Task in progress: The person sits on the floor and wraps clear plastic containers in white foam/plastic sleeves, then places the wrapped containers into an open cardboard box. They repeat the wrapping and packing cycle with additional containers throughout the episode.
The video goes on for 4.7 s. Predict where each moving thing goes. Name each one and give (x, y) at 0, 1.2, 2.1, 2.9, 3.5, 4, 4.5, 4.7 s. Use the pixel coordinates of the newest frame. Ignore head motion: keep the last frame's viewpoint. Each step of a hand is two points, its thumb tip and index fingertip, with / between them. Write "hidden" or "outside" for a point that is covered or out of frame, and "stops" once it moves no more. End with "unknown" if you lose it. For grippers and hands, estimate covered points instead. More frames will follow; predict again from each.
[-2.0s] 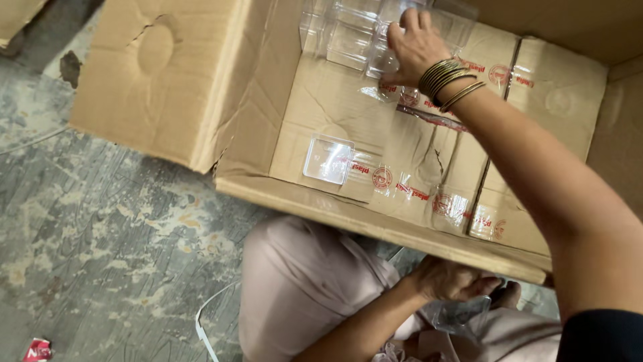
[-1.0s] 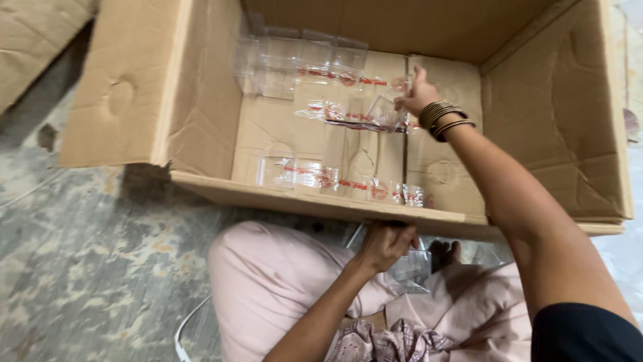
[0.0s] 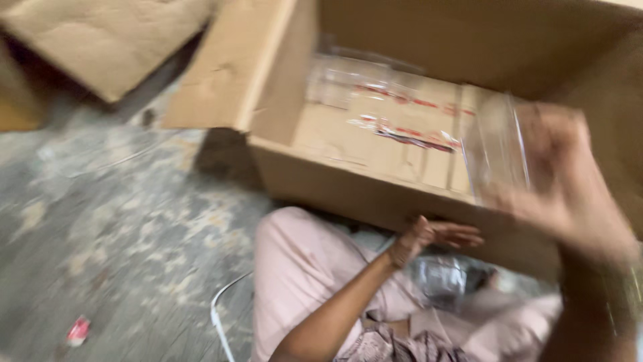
clear plastic container: (497, 151) (433, 260) (432, 266) (426, 272) (422, 273) (419, 280) (435, 289) (443, 294)
left hand: (421, 220)/(473, 232) (398, 234)/(426, 225) (410, 245)/(430, 238) (403, 243)/(426, 241) (407, 250)/(423, 239) (404, 250)/(423, 231) (408, 250)/(402, 251) (427, 265)/(423, 260)
right hand: (495, 197)/(531, 138) (422, 284)/(454, 250) (418, 291)/(451, 240) (410, 298)/(440, 250) (407, 300)/(432, 249) (422, 295)/(447, 254) (466, 302)/(483, 280) (473, 271)/(481, 252)

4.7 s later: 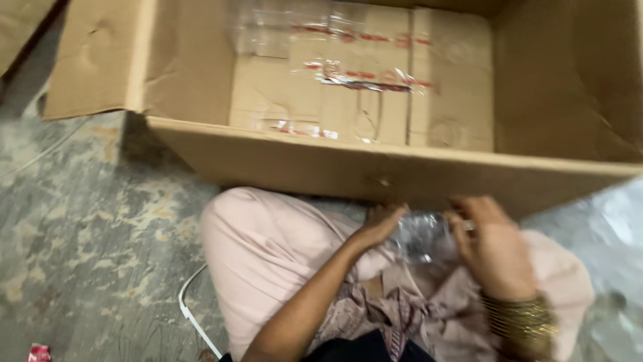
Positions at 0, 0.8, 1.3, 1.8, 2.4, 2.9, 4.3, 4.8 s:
clear plastic container: (422, 233) (427, 242) (426, 248) (425, 255) (395, 230) (407, 229) (413, 241) (400, 227)
nested clear plastic containers: (339, 18) (326, 26) (318, 36) (308, 49) (441, 241) (446, 243) (461, 259) (431, 235)
clear square plastic container: (269, 28) (269, 28) (269, 28) (269, 28) (269, 28) (269, 28) (293, 60) (478, 233)
left hand: (404, 209)/(401, 203) (410, 219)/(418, 201) (399, 216)/(389, 197) (389, 215)/(390, 199) (391, 215)/(393, 204) (403, 218)/(404, 215) (403, 218)/(412, 206) (394, 216)/(402, 206)
right hand: (446, 216)/(454, 194) (331, 52)/(344, 35) unknown

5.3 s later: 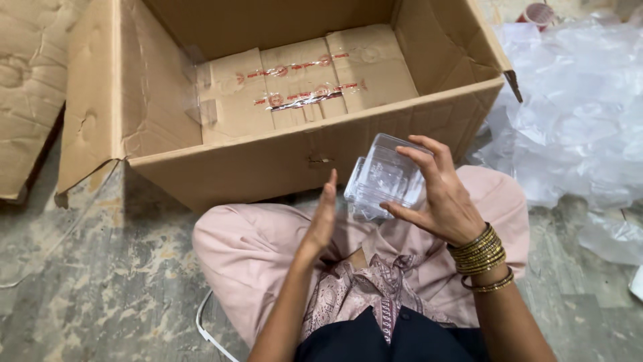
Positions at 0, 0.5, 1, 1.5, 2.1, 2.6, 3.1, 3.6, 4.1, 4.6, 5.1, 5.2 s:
flat pack of white plastic sleeves: hidden outside outside outside (561, 297) (561, 299) (575, 304) (588, 303) stops
bunch of white plastic sleeves: hidden hidden hidden hidden hidden hidden (618, 311) outside (440, 263) (432, 276) (441, 274) (443, 275)
left hand: (330, 188)/(333, 173) (331, 204)/(331, 178) (251, 213)/(246, 203) (241, 215)/(236, 213) (239, 230)/(238, 227) (245, 228)/(244, 225) (251, 229)/(250, 227) (318, 278)/(326, 255) (371, 262)/(392, 262) (389, 281)/(385, 271) (399, 264)/(402, 258) (401, 262)/(404, 259)
right hand: (385, 208)/(404, 146) (384, 210)/(425, 139) (536, 246)/(564, 230) (638, 290)/outside outside outside outside outside (517, 244)/(505, 248) (488, 286)/(479, 267) (486, 290)/(480, 276) (486, 289)/(482, 276)

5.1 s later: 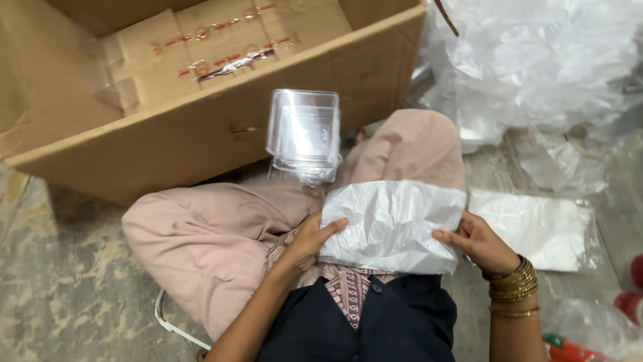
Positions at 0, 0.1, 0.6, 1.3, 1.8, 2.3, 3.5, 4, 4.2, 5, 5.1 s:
bunch of white plastic sleeves: (392, 226) (395, 226) (392, 250) (243, 306) (251, 292) (180, 320) (255, 236) (273, 257) (279, 267) (259, 240) (261, 226)
left hand: (347, 223)/(352, 217) (349, 221)/(355, 217) (326, 234)/(332, 233) (224, 282)/(210, 274) (222, 282)/(200, 286) (182, 299)/(164, 308) (224, 216)/(224, 212) (261, 261)/(251, 230) (275, 244)/(276, 220) (240, 220)/(251, 211) (242, 213)/(259, 207)
right hand: (437, 234)/(433, 221) (438, 234)/(436, 222) (442, 237)/(438, 239) (294, 287)/(306, 284) (295, 280)/(299, 268) (315, 266)/(308, 226) (287, 243)/(279, 213) (293, 242)/(283, 238) (269, 238)/(263, 221) (259, 213)/(267, 214) (257, 211)/(264, 213)

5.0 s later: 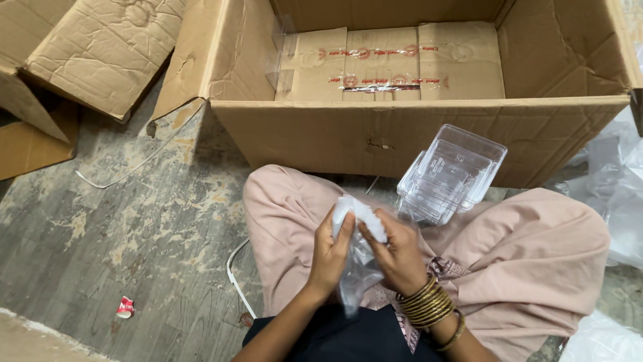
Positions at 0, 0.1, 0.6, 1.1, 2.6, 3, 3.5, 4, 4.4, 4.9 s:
clear square plastic container: (458, 167) (458, 167) (458, 167) (458, 167) (458, 167) (458, 167) (458, 167) (458, 167) (461, 175) (455, 187)
bunch of white plastic sleeves: (358, 246) (365, 234) (363, 226) (379, 251) (388, 256) (392, 256) (389, 258) (389, 236) (377, 174) (381, 172)
thin translucent plastic sleeve: hidden hidden hidden hidden hidden hidden hidden (451, 240) (441, 205) (441, 201)
left hand: (355, 222)/(362, 217) (357, 216)/(369, 217) (362, 208)/(370, 230) (380, 213)/(384, 214) (398, 220)/(389, 219) (397, 223)/(395, 218) (394, 222)/(397, 224) (411, 239)/(417, 218) (469, 176)/(457, 118) (478, 178)/(459, 139)
right hand: (366, 223)/(371, 227) (366, 220)/(370, 224) (375, 235)/(373, 226) (399, 224)/(400, 220) (412, 226)/(411, 220) (425, 224)/(422, 219) (421, 229)/(417, 229) (479, 247)/(493, 223) (472, 212)/(491, 193) (459, 215)/(495, 184)

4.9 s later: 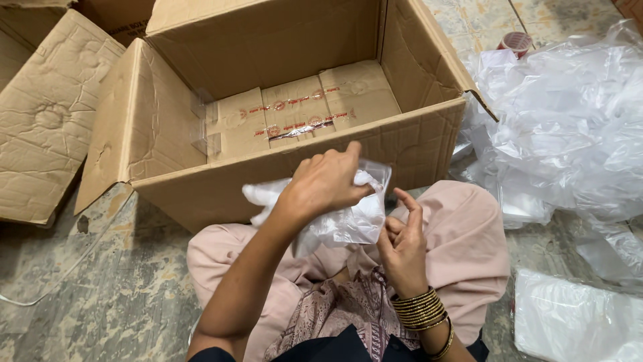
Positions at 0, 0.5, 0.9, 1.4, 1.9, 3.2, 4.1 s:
clear square plastic container: (360, 201) (371, 245) (388, 269) hidden hidden hidden hidden
bunch of white plastic sleeves: (296, 206) (354, 257) (352, 285) (359, 271) (354, 272) (356, 276) (305, 231)
thin translucent plastic sleeve: (357, 216) (374, 250) (388, 275) hidden hidden hidden hidden
left hand: (374, 189)/(352, 161) (363, 212)/(365, 211) (366, 245)/(369, 245) (341, 234)/(354, 235) (349, 236)/(347, 232) (353, 237)/(354, 231) (357, 217)/(357, 192)
right hand: (377, 223)/(397, 189) (400, 225)/(393, 209) (432, 261)/(419, 257) (580, 138)/(599, 125) (378, 227)/(378, 229) (372, 237)/(371, 232) (399, 227)/(403, 200)

